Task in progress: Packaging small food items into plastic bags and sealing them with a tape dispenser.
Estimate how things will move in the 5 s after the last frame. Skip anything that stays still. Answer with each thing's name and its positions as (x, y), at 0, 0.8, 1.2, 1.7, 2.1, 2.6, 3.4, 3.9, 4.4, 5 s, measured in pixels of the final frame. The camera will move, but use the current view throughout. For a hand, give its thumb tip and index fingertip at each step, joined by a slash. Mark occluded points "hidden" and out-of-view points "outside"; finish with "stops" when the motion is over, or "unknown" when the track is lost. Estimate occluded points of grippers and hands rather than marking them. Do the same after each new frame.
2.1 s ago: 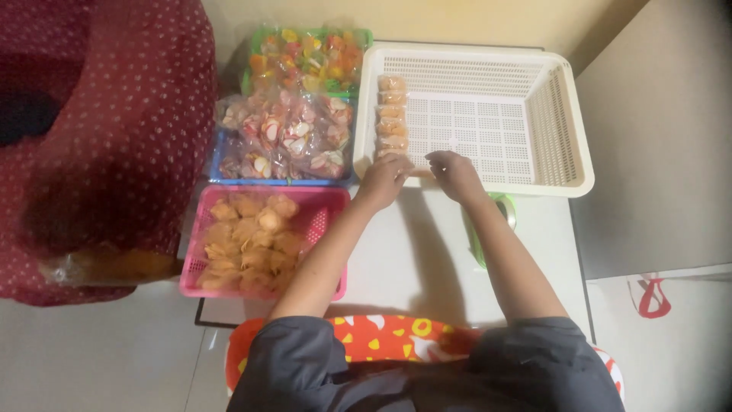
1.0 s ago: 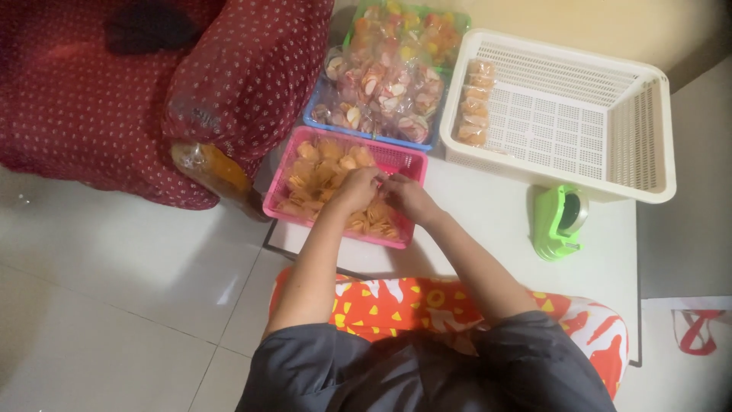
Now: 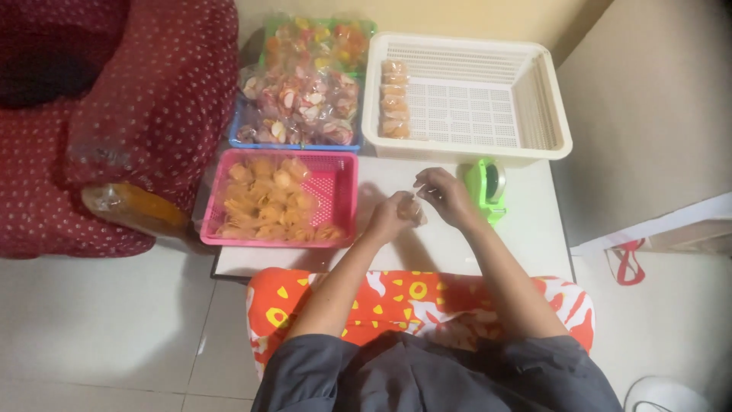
left hand: (421, 229)/(416, 197) (411, 224)/(408, 213) (417, 233)/(411, 213) (415, 222)/(407, 203) (416, 232)/(411, 210) (419, 227)/(411, 208) (411, 216)/(407, 212) (409, 214)/(404, 212) (408, 210)/(405, 209) (402, 221)/(401, 223)
right hand: (419, 193)/(418, 187) (436, 217)/(428, 192) (439, 212)/(432, 197) (435, 219)/(429, 205) (435, 226)/(431, 216) (437, 213)/(444, 213) (428, 215)/(430, 210) (428, 210)/(430, 206) (434, 206)/(434, 206) (433, 216)/(430, 218)

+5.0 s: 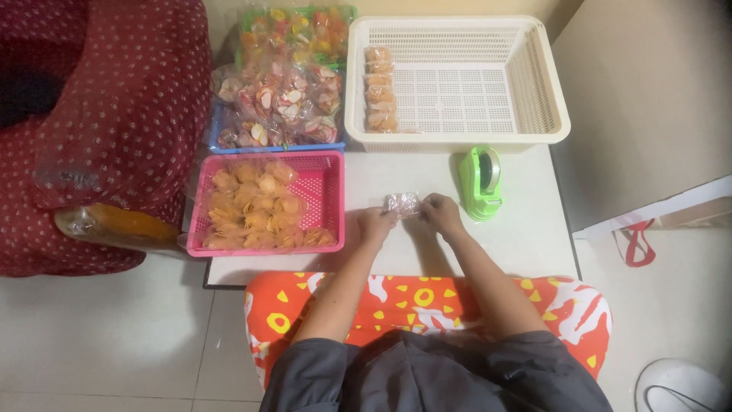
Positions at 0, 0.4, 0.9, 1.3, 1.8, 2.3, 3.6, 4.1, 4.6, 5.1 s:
small clear bag of orange crackers: (403, 206) (402, 208) (407, 208) (412, 216) stops
left hand: (392, 214)/(392, 216) (392, 221)/(388, 222) (396, 215)/(392, 212) (399, 211)/(394, 212) (407, 212)/(401, 214) (405, 212)/(401, 216) (401, 212)/(397, 214) (406, 220)/(401, 214) (407, 214)/(402, 210) (409, 211)/(404, 208)
right hand: (424, 207)/(421, 209) (425, 214)/(422, 217) (429, 208)/(426, 212) (431, 203)/(429, 208) (420, 201)/(423, 194) (423, 205)/(421, 200) stops

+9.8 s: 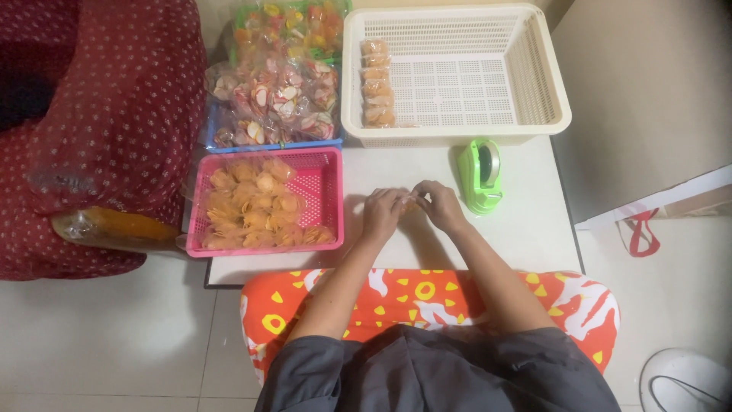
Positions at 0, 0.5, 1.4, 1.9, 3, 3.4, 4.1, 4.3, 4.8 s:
small clear bag of orange crackers: (408, 209) (408, 211) (407, 213) (407, 211) (412, 197) (419, 197) (421, 202) stops
left hand: (408, 200)/(406, 199) (405, 209)/(408, 205) (399, 214)/(398, 219) (399, 217)/(394, 220) (413, 205)/(413, 193) (417, 210)/(419, 195) (416, 211)/(421, 197) stops
right hand: (416, 201)/(415, 195) (415, 207)/(416, 205) (421, 214)/(419, 207) (415, 220)/(418, 201) (415, 204)/(428, 189) (420, 202)/(434, 190) (505, 185)/(507, 183) (496, 186)/(497, 187) (497, 184)/(496, 188)

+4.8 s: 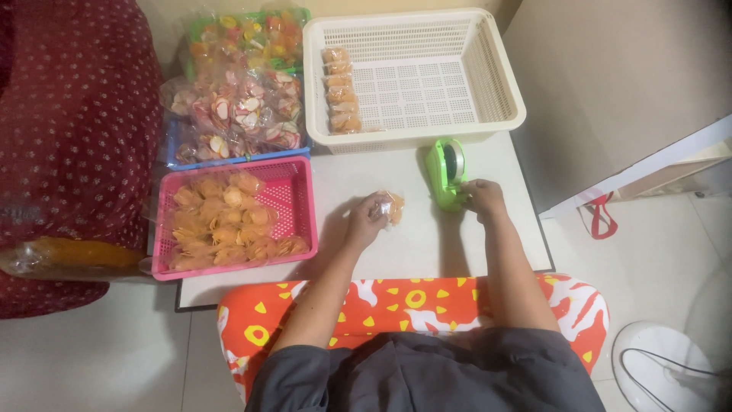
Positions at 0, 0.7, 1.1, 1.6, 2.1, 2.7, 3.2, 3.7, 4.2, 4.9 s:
right hand: (463, 183)/(463, 186) (462, 198)/(462, 198) (466, 204)/(463, 200) (471, 203)/(471, 201) (425, 212)/(425, 207) (395, 228)/(389, 197) (389, 218)/(393, 191) (390, 216)/(394, 193) (391, 215)/(404, 193) (390, 212)/(397, 190)

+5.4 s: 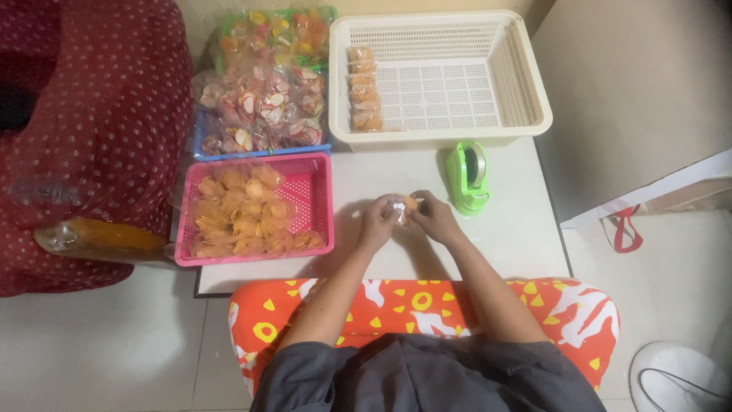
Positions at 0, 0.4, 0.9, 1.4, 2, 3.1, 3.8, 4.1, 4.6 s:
small clear bag of orange crackers: (404, 207) (400, 207) (393, 202) (410, 141) (398, 109) (389, 121) stops
left hand: (401, 211)/(402, 201) (395, 210)/(393, 185) (384, 197)/(381, 179) (401, 143)/(398, 134) (388, 116)/(392, 106) (375, 128)/(378, 126) (366, 126)/(375, 121) (329, 162)/(336, 159) (311, 223)/(314, 223)
right hand: (408, 214)/(412, 200) (404, 210)/(413, 192) (392, 221)/(400, 188) (417, 157)/(421, 131) (408, 120)/(404, 105) (399, 129)/(392, 119) (403, 125)/(398, 113) (373, 147)/(366, 139) (326, 230)/(326, 223)

